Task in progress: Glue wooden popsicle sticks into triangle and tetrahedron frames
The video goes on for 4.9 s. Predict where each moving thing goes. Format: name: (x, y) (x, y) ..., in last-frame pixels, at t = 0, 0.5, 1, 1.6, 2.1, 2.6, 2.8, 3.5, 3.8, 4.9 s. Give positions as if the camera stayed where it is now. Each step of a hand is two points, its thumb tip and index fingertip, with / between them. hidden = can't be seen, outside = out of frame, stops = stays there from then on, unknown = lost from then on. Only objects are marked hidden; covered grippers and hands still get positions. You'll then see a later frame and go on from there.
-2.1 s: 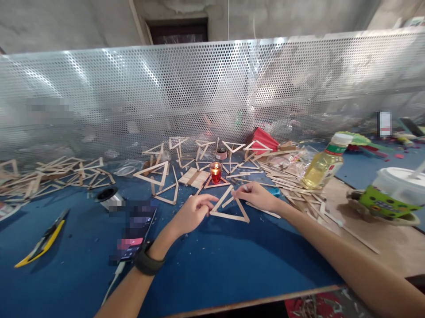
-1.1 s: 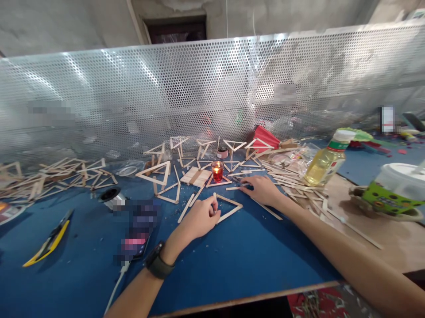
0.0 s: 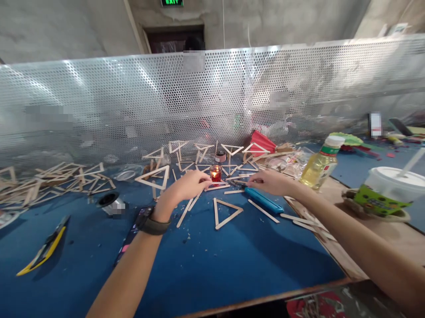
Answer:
translucent hot glue stick: (216, 183) (216, 165) (222, 163) (235, 167) (248, 170) (234, 154) (232, 152) hidden hidden (230, 144)
left hand: (215, 181)/(211, 193) (211, 168)/(213, 171) (208, 177)/(208, 183) (196, 191)/(199, 183) (194, 172)/(184, 149) (204, 139)/(207, 157) (200, 134)/(205, 153) (200, 128)/(195, 155) (207, 131)/(197, 156) (193, 129)/(207, 139)
right hand: (248, 184)/(249, 190) (227, 171)/(233, 164) (228, 157)/(231, 166) unknown

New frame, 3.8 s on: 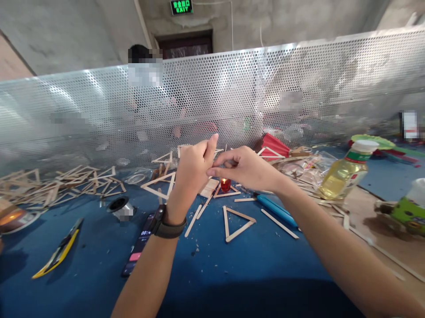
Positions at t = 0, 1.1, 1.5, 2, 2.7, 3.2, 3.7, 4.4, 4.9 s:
translucent hot glue stick: hidden (245, 150) (244, 156) (242, 161) (239, 166) (236, 166) (231, 171) stops
left hand: (219, 137)/(207, 163) (203, 134)/(218, 143) (202, 173)/(198, 177) (198, 150)/(193, 137) (229, 188)/(219, 176) (231, 186)/(224, 182) (231, 188)/(224, 184) stops
right hand: (208, 172)/(215, 178) (245, 136)/(246, 157) (267, 143)/(269, 145) (243, 149)/(241, 162) (245, 168)/(243, 170) (242, 165)/(239, 166) (234, 167)/(231, 169) stops

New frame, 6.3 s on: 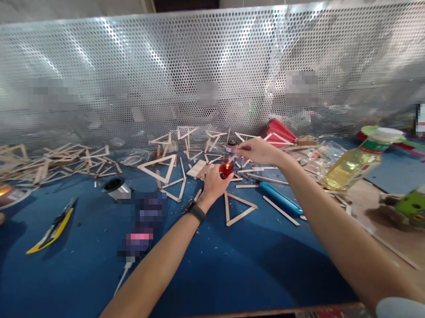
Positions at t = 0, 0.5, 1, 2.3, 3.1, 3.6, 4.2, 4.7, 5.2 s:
translucent hot glue stick: (232, 155) (233, 156) (233, 156) (233, 156) (233, 155) (233, 155) (233, 155) (246, 156) (249, 194)
left hand: (232, 173)/(226, 171) (232, 173)/(226, 171) (232, 174)/(226, 171) (232, 173)/(226, 172) (232, 173)/(226, 171) (232, 174)/(226, 172) (232, 174)/(225, 172) (217, 182)/(218, 169) (228, 204)/(235, 200)
right hand: (237, 152)/(234, 157) (237, 152)/(234, 157) (236, 152)/(234, 156) (236, 151)/(234, 156) (236, 151)/(238, 158) (235, 152)/(236, 158) (235, 151)/(236, 156) (249, 147)/(250, 157) (250, 184)/(251, 192)

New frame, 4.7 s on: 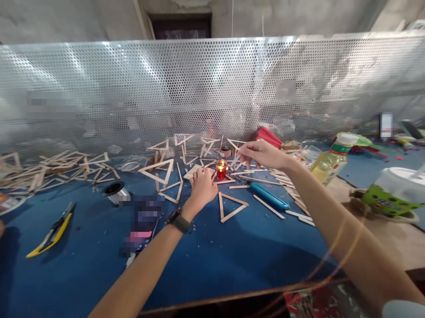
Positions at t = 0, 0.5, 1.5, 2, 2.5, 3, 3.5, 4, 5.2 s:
translucent hot glue stick: (236, 158) (241, 193) (237, 213) (233, 213) (231, 213) (230, 214) (230, 216) (230, 216) (239, 196)
left hand: (212, 183)/(213, 172) (223, 202)/(229, 199) (228, 211)/(229, 200) (228, 211)/(228, 200) (228, 210)/(228, 199) (228, 210)/(228, 200) (228, 210)/(228, 200) (229, 210)/(227, 199) (226, 205)/(227, 200)
right hand: (238, 151)/(240, 160) (241, 183)/(242, 191) (237, 198)/(236, 209) (231, 200)/(236, 210) (229, 201)/(234, 211) (230, 207)/(230, 212) (231, 209)/(233, 214) (232, 212)/(232, 214) (243, 198)/(243, 197)

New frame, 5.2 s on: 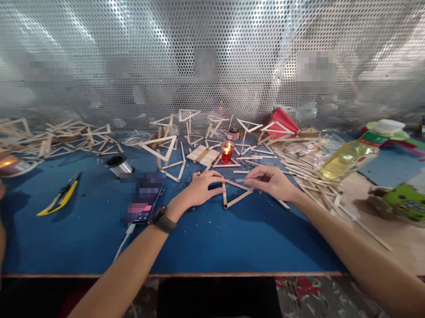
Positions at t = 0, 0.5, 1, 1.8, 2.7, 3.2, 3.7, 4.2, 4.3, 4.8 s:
popsicle stick triangle frame: (234, 193) (232, 199) (240, 209) (237, 208) stops
wooden popsicle stick: (242, 171) (242, 171) (242, 171) (242, 155) (281, 184) (295, 186) (273, 205) (265, 197) stops
left hand: (226, 188)/(228, 184) (221, 200)/(217, 199) (240, 224)/(224, 221) (205, 172)/(210, 172) (279, 180)/(274, 163) (259, 173)/(257, 171) (272, 193)/(261, 199) (259, 216)/(256, 201) (256, 222)/(253, 205) (254, 219)/(253, 205)
right hand: (246, 182)/(246, 182) (245, 177)/(246, 179) (247, 171)/(246, 172) (246, 164)/(237, 163) (278, 166)/(276, 173) (279, 193)/(279, 199) (263, 199)/(268, 211) (260, 208)/(264, 213) stops

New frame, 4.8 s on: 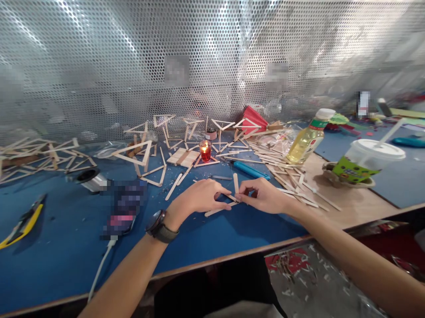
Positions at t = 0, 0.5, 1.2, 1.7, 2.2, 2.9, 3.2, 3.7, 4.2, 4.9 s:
popsicle stick triangle frame: (219, 201) (220, 201) (220, 201) (220, 202) (217, 204) (213, 211) stops
wooden popsicle stick: (236, 186) (238, 188) (239, 190) (237, 193) (232, 190) (211, 184) (214, 185) (215, 186) stops
left hand: (233, 208)/(233, 197) (234, 208)/(232, 196) (234, 208)/(231, 197) (234, 209)/(227, 197) (233, 206)/(217, 197) (218, 198)/(198, 206) (212, 185)/(217, 172) (215, 189)/(220, 189) (216, 189)/(221, 189) (212, 222)/(207, 218)
right hand: (236, 197)/(241, 201) (237, 196)/(242, 202) (238, 199)/(242, 203) (238, 199)/(241, 204) (234, 197)/(234, 200) (217, 190)/(214, 192) (220, 190)/(216, 193) (220, 192)/(216, 191) (218, 193)/(221, 193) (218, 191)/(216, 191)

